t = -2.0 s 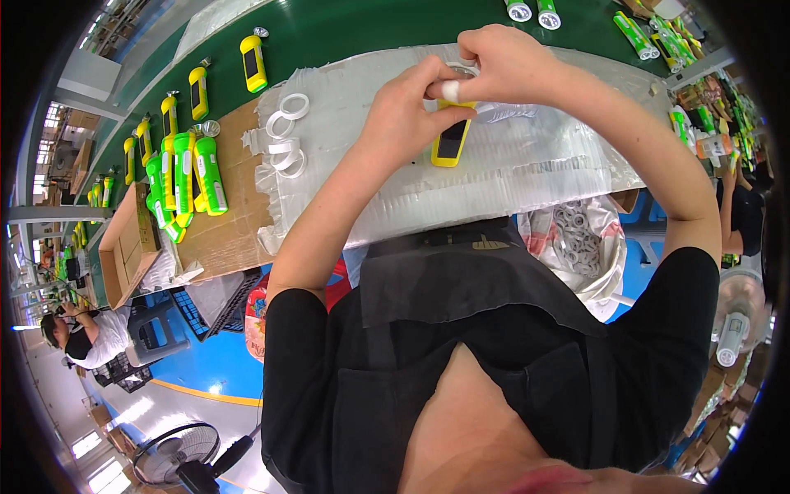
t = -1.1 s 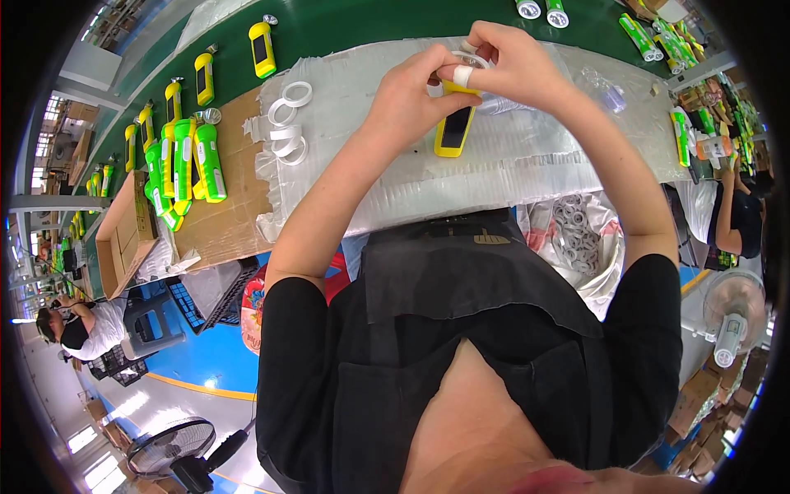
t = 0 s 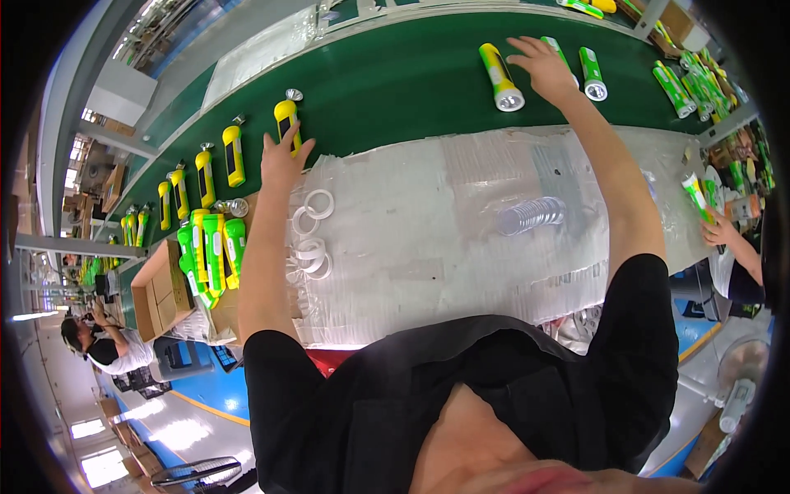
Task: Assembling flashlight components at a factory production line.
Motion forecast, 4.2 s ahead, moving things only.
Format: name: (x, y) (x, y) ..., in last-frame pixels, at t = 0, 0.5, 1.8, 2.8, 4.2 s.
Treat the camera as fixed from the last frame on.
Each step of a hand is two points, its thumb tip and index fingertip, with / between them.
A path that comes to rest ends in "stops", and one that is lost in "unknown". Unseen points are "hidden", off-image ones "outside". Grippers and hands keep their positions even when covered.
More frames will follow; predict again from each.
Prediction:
yellow-green flashlight: (288, 127) (420, 154) (379, 201) stops
yellow-green flashlight: (699, 198) (699, 198) (484, 265) (456, 222) (463, 228)
white plastic ring: (690, 182) (690, 182) (470, 193) (453, 187) hidden
left hand: (308, 140)/(294, 119) (400, 194)/(411, 170) (501, 276)/(515, 234) (458, 256)/(438, 179) unknown
right hand: (535, 67)/(511, 54) (487, 156)/(492, 136) (462, 301)/(458, 272) (436, 248)/(435, 215) (438, 246)/(442, 229)

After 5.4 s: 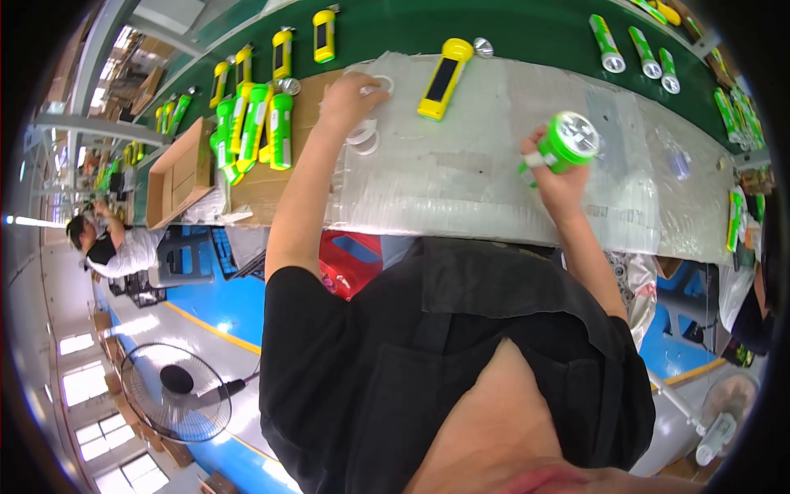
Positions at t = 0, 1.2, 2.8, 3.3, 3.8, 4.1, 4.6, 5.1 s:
yellow-green flashlight: (559, 148) (518, 135) stops
white plastic ring: (380, 86) (528, 107) (550, 96) (551, 93) (544, 104) (548, 108) (550, 98) (540, 106)
left hand: (382, 93)/(373, 80) (524, 145)/(528, 109) (555, 134)/(548, 97) (555, 133)/(547, 97) (552, 135)/(546, 99) (554, 142)/(548, 106) (551, 135)/(544, 98) (553, 130)/(548, 90)
right hand: (522, 145)/(534, 131) (546, 122)/(537, 85) (546, 100)/(565, 83) (535, 112)/(570, 84) (561, 118)/(553, 83) (564, 128)/(554, 90) (543, 98)/(587, 98) (546, 112)/(551, 86)

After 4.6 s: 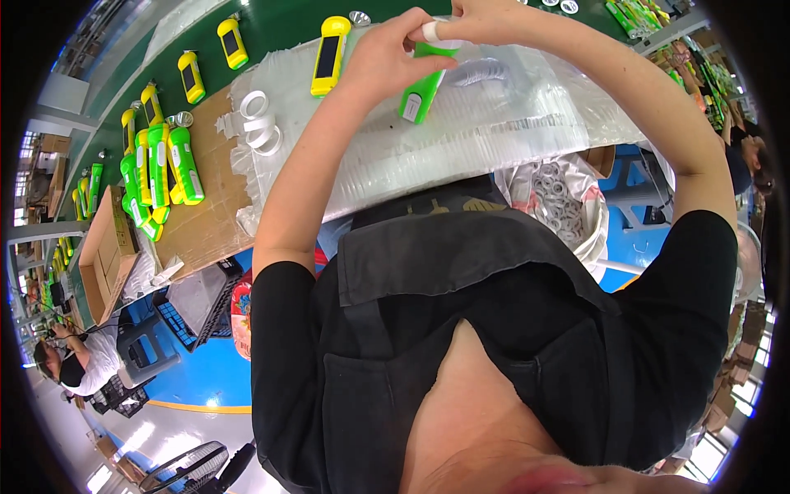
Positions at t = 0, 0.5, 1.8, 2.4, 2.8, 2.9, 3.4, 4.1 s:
yellow-green flashlight: (423, 80) (423, 77) (430, 92) outside outside stops
yellow-green flashlight: (655, 90) (655, 90) (655, 90) (655, 90) (654, 85) (646, 67) (500, 63) (416, 93)
white plastic ring: (438, 33) (431, 32) (420, 42) outside outside stops
left hand: (449, 64)/(433, 34) (451, 57)/(434, 24) (441, 39)/(433, 32) outside (468, 23)/(471, 5) (483, 34)/(484, 14) (497, 46)/(484, 19) (442, 99)/(443, 69)
right hand: (432, 34)/(474, 25) (439, 29)/(436, 16) (405, 145)/(396, 132) (633, 80)/(649, 79) (641, 95)/(650, 103) (638, 76)/(628, 81) (459, 104)/(452, 93) (406, 151)/(393, 118)

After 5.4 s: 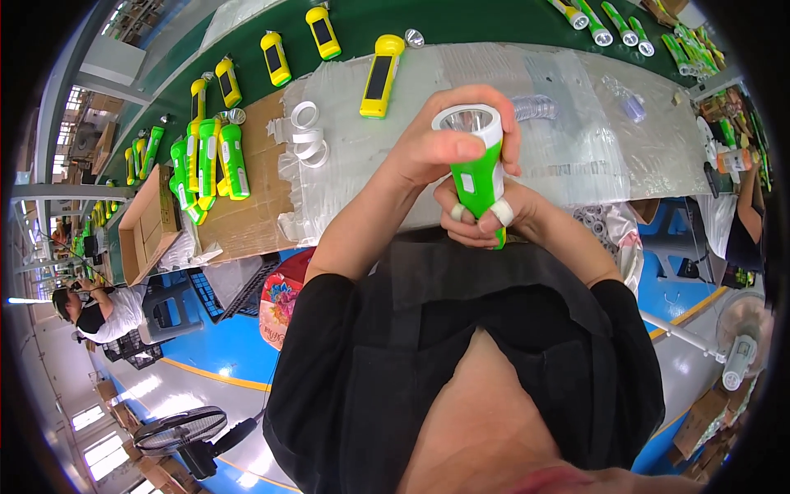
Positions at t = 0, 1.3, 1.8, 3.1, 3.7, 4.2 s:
yellow-green flashlight: (380, 75) (380, 75) (380, 75) (380, 75) (380, 75) (477, 120)
yellow-green flashlight: (476, 170) (470, 155) (471, 162) (504, 115) outside (555, 19)
left hand: (473, 142)/(509, 123) (487, 115)/(487, 103) (487, 130)/(487, 114) (491, 93)/(467, 64) (407, 52)/(381, 21) (476, 108)/(471, 65)
right hand: (489, 230)/(469, 216) (448, 186)/(453, 173) (446, 195)/(450, 180) (528, 93)/(481, 127) (526, 9)/outside (467, 73)/(453, 80)

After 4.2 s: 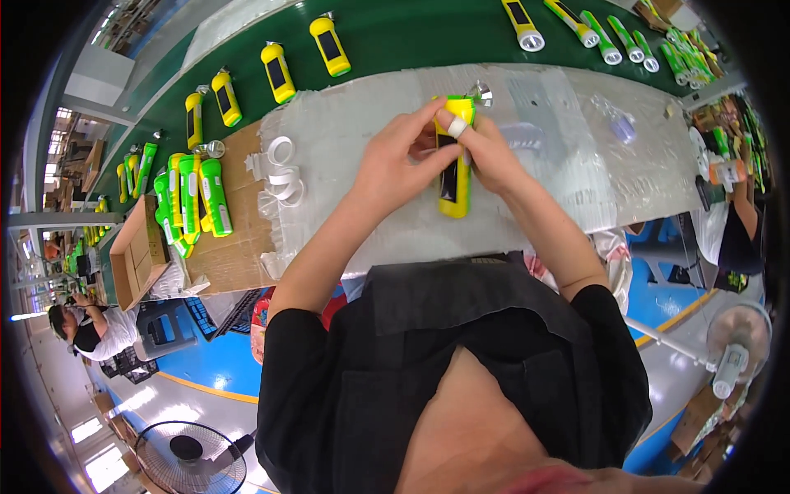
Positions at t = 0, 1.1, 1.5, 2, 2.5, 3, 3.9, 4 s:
yellow-green flashlight: (454, 157) (521, 232) (509, 231) (432, 244) (414, 179) (440, 179) (446, 176) (444, 174)
white plastic ring: (283, 177) (283, 177) (283, 177) (283, 177) (288, 174) (407, 171) (398, 159) (390, 152)
left hand: (452, 149)/(446, 101) (491, 157)/(483, 120) (491, 172)/(503, 141) (421, 198)/(438, 180) (302, 189)/(283, 186) (399, 179)/(397, 171) (404, 176)/(397, 170) (396, 170)/(387, 163)
right hand: (442, 111)/(429, 115) (540, 178)/(519, 161) (511, 182)/(492, 165) (425, 191)/(409, 179) (411, 135)/(397, 118) (436, 148)/(422, 121) (441, 134)/(425, 113) (439, 133)/(424, 111)

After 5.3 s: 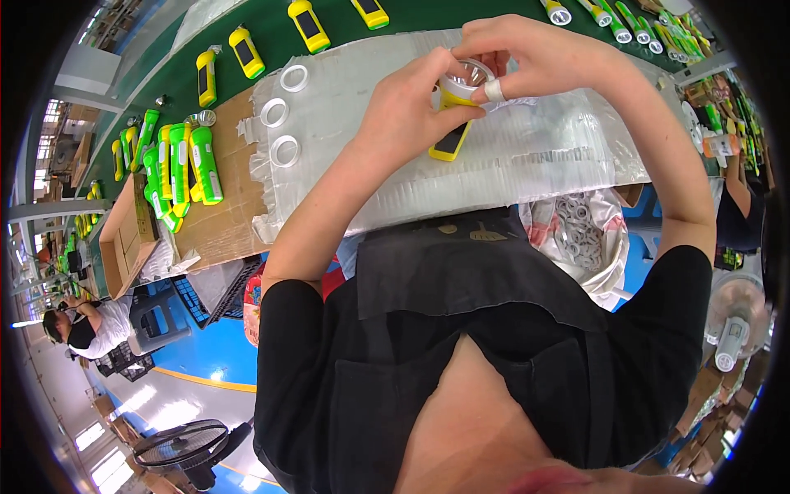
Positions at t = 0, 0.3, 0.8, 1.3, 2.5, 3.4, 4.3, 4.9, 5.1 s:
yellow-green flashlight: (454, 120) (455, 124) (455, 123) (470, 142) outside stops
yellow-green flashlight: (369, 11) (369, 11) (369, 11) (369, 11) (458, 111) (534, 165) (431, 142) (428, 98) (429, 98)
white plastic ring: (467, 79) (469, 72) (470, 78) (507, 97) outside stops
white plastic ring: (294, 78) (294, 78) (294, 78) (294, 78) (294, 78) (294, 78) (294, 78) (394, 51) (405, 58)
left hand: (479, 112)/(459, 78) (480, 109)/(458, 75) (484, 106)/(465, 72) (478, 195)/(482, 133) (433, 87)/(426, 57) (490, 112)/(479, 74) (403, 101)/(416, 76) (397, 80)/(390, 58) (413, 90)/(411, 62)
right hand: (483, 93)/(458, 63) (462, 87)/(491, 52) (464, 86)/(470, 58) (501, 109)/(477, 65) (454, 63)/(432, 65) (544, 118)/(524, 103) (416, 95)/(396, 91) (409, 67)/(401, 50) (419, 70)/(403, 49)

